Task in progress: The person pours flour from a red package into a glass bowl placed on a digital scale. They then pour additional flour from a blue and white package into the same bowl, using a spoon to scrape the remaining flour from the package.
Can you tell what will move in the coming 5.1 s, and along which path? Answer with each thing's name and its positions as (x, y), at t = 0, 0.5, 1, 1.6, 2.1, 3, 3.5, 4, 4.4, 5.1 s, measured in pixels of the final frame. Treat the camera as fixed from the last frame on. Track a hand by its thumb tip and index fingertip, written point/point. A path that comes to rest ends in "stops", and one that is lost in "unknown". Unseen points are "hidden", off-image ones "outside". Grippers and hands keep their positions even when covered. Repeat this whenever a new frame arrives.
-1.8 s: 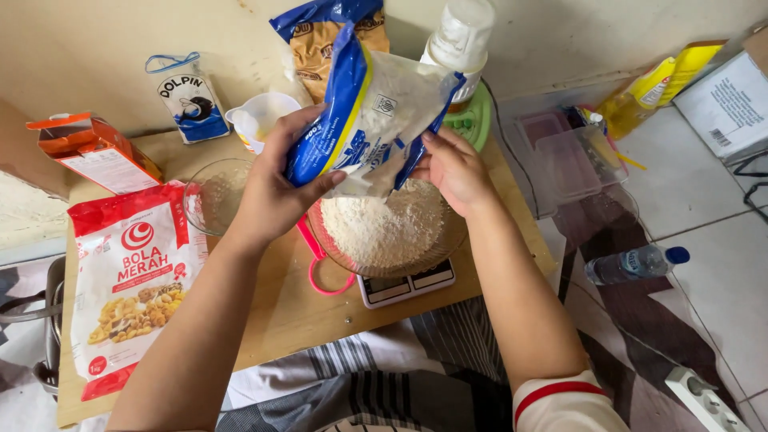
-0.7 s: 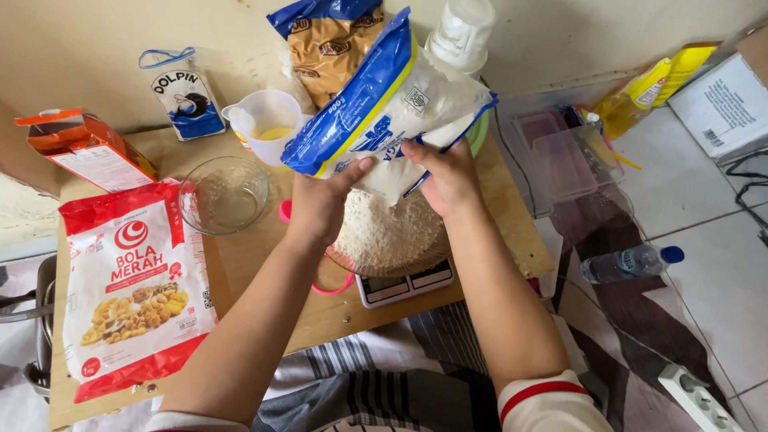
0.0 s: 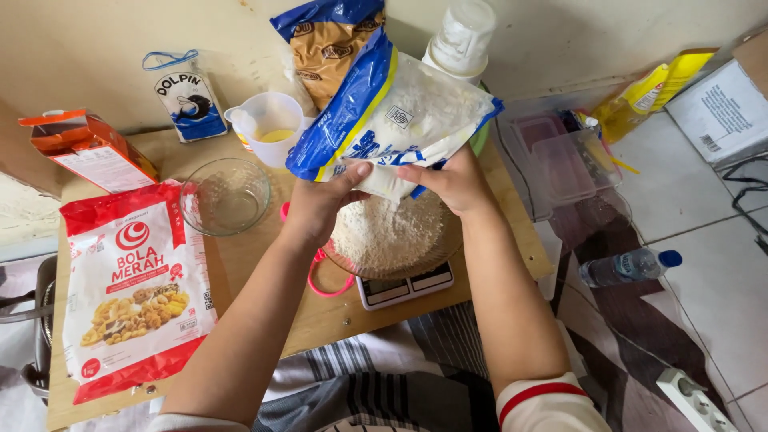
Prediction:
blue and white flour bag: (390, 118) (384, 121) (385, 113) (383, 119) (389, 122) (390, 95) (393, 101) (390, 103) (393, 110) (386, 109)
left hand: (372, 164)/(359, 148) (371, 173)/(354, 146) (376, 173)/(358, 141) (379, 178)/(352, 145) (372, 177)/(354, 144) (381, 163)/(357, 136) (377, 154)/(356, 127) (370, 146)/(351, 125) (378, 152)/(355, 125) (371, 161)/(353, 139)
right hand: (399, 172)/(413, 115) (391, 181)/(403, 125) (395, 173)/(407, 123) (387, 176)/(405, 126) (395, 172)/(402, 126) (410, 119)/(416, 82) (390, 186)/(397, 118) (393, 176)/(401, 119) (399, 175)/(416, 128) (405, 166)/(410, 125)

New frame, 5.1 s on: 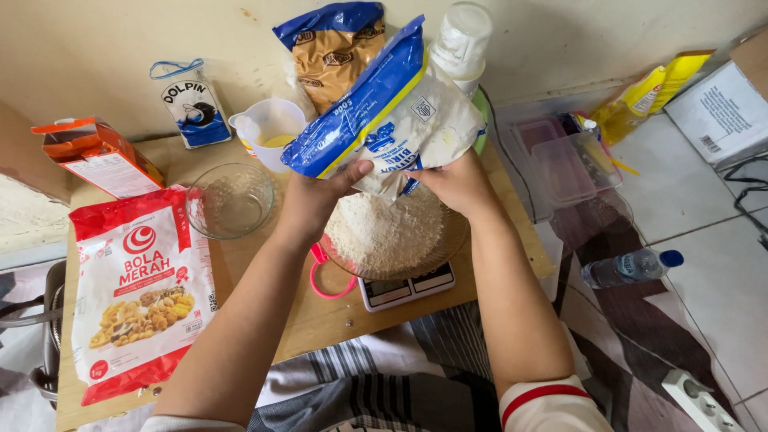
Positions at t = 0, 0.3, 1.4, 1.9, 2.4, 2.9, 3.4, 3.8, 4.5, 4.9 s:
blue and white flour bag: (386, 113) (390, 110) (391, 105) (385, 108) (397, 107) (400, 110) (389, 110) (374, 105) (371, 94) (375, 100)
left hand: (372, 164)/(354, 143) (373, 160)/(355, 137) (391, 180)/(369, 138) (383, 166)/(357, 139) (396, 165)/(367, 128) (389, 177)/(369, 137) (381, 175)/(361, 142) (365, 161)/(356, 140) (358, 150)/(351, 129) (366, 153)/(356, 135)
right hand: (405, 168)/(410, 128) (400, 153)/(414, 102) (405, 126)/(429, 78) (391, 150)/(416, 85) (396, 155)/(416, 97) (396, 170)/(410, 117) (388, 169)/(400, 117) (380, 168)/(397, 111) (391, 157)/(396, 127) (394, 155)/(399, 129)

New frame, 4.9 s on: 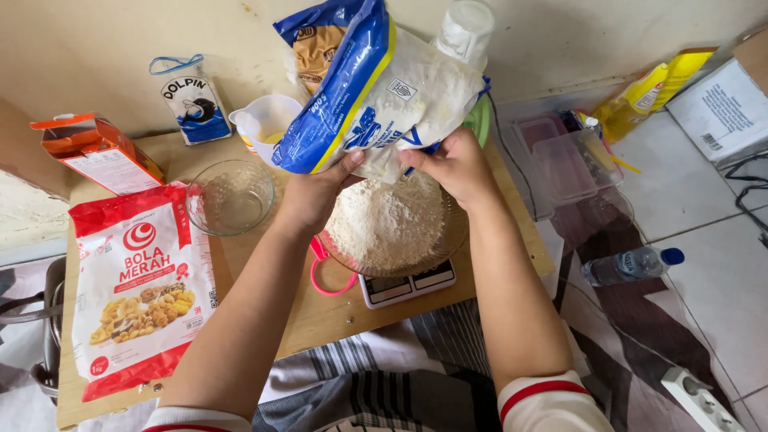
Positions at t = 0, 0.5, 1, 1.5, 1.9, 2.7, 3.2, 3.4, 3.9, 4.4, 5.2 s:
blue and white flour bag: (377, 96) (378, 97) (371, 97) (371, 99) (390, 107) (385, 103) (385, 104) (390, 104) (390, 102) stops
left hand: (367, 149)/(357, 131) (370, 152)/(360, 135) (364, 147)/(353, 130) (383, 163)/(354, 130) (396, 167)/(363, 128) (401, 169)/(371, 131) (383, 170)/(360, 135) (376, 162)/(358, 133) (388, 171)/(371, 141) (393, 160)/(375, 130) (399, 179)/(376, 137)
right hand: (396, 152)/(401, 125) (393, 167)/(406, 127) (384, 173)/(403, 128) (379, 162)/(388, 138) (393, 152)/(403, 109) (394, 138)/(415, 80) (394, 139)/(415, 81) (395, 140)/(415, 82) (399, 134)/(414, 85) (401, 124)/(420, 78) (404, 125)/(432, 77)

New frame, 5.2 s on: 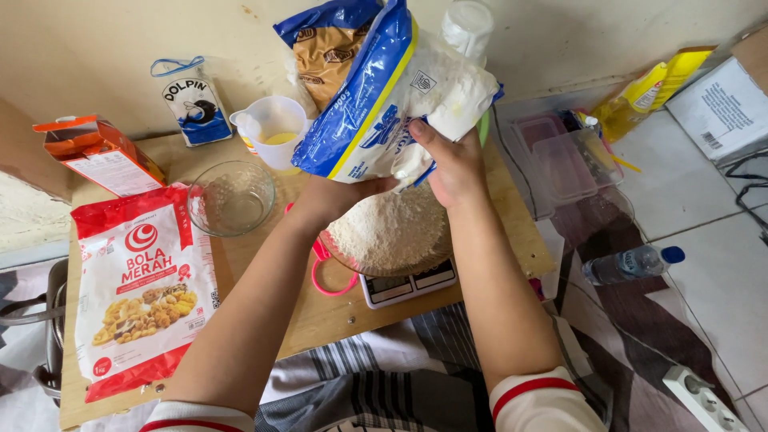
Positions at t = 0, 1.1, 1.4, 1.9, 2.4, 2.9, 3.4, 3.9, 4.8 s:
left hand: (400, 178)/(377, 137) (401, 164)/(375, 121) (406, 156)/(381, 120) (407, 160)/(386, 125) (408, 162)/(386, 124) (412, 163)/(387, 123) (413, 161)/(390, 122) (409, 160)/(387, 124) (404, 164)/(380, 124)

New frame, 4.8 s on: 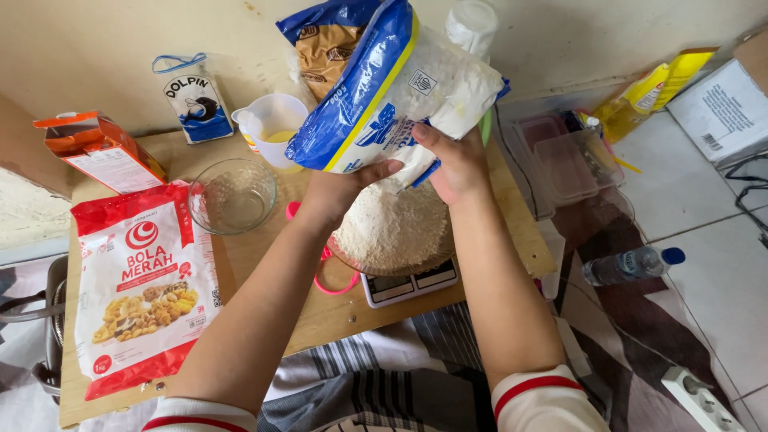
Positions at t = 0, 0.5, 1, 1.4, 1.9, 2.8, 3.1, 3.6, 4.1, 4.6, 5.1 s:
blue and white flour bag: (395, 97) (395, 97) (394, 96) (397, 97) (407, 102) (411, 103) (407, 102) (406, 99) stops
left hand: (407, 163)/(383, 123) (411, 168)/(389, 120) (414, 169)/(390, 120) (409, 167)/(387, 123) (412, 157)/(387, 124) (395, 169)/(376, 137) (402, 174)/(380, 130) (395, 173)/(377, 130) (396, 168)/(374, 125) (387, 154)/(367, 129) (400, 160)/(374, 123)
right hand: (409, 127)/(437, 71) (408, 126)/(434, 72) (407, 126)/(433, 72) (411, 127)/(435, 74) (423, 132)/(439, 78) (414, 136)/(431, 84) (414, 137)/(432, 86) (411, 134)/(431, 82) (410, 132)/(429, 80) (421, 128)/(437, 78) (418, 122)/(435, 71)

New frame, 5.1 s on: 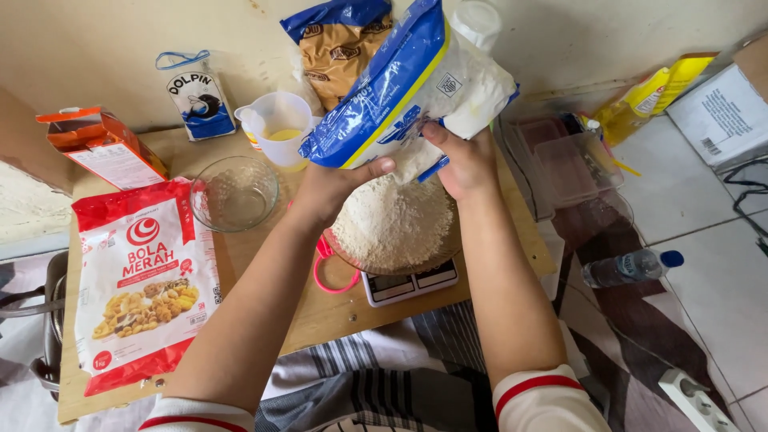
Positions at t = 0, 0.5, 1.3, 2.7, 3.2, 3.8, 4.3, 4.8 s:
blue and white flour bag: (412, 95) (407, 94) (404, 94) (396, 97) (395, 96) (399, 94) (400, 91) (411, 91)
left hand: (404, 160)/(379, 122) (388, 146)/(373, 131) (400, 161)/(370, 121) (406, 163)/(387, 125) (405, 150)/(382, 119) (409, 143)/(385, 120) (410, 139)/(384, 120) (395, 156)/(377, 127)
right hand: (422, 122)/(440, 71) (416, 132)/(442, 79) (412, 126)/(439, 74) (412, 124)/(434, 69) (406, 123)/(428, 73) (412, 126)/(435, 74) (412, 129)/(438, 71) (426, 122)/(448, 70)

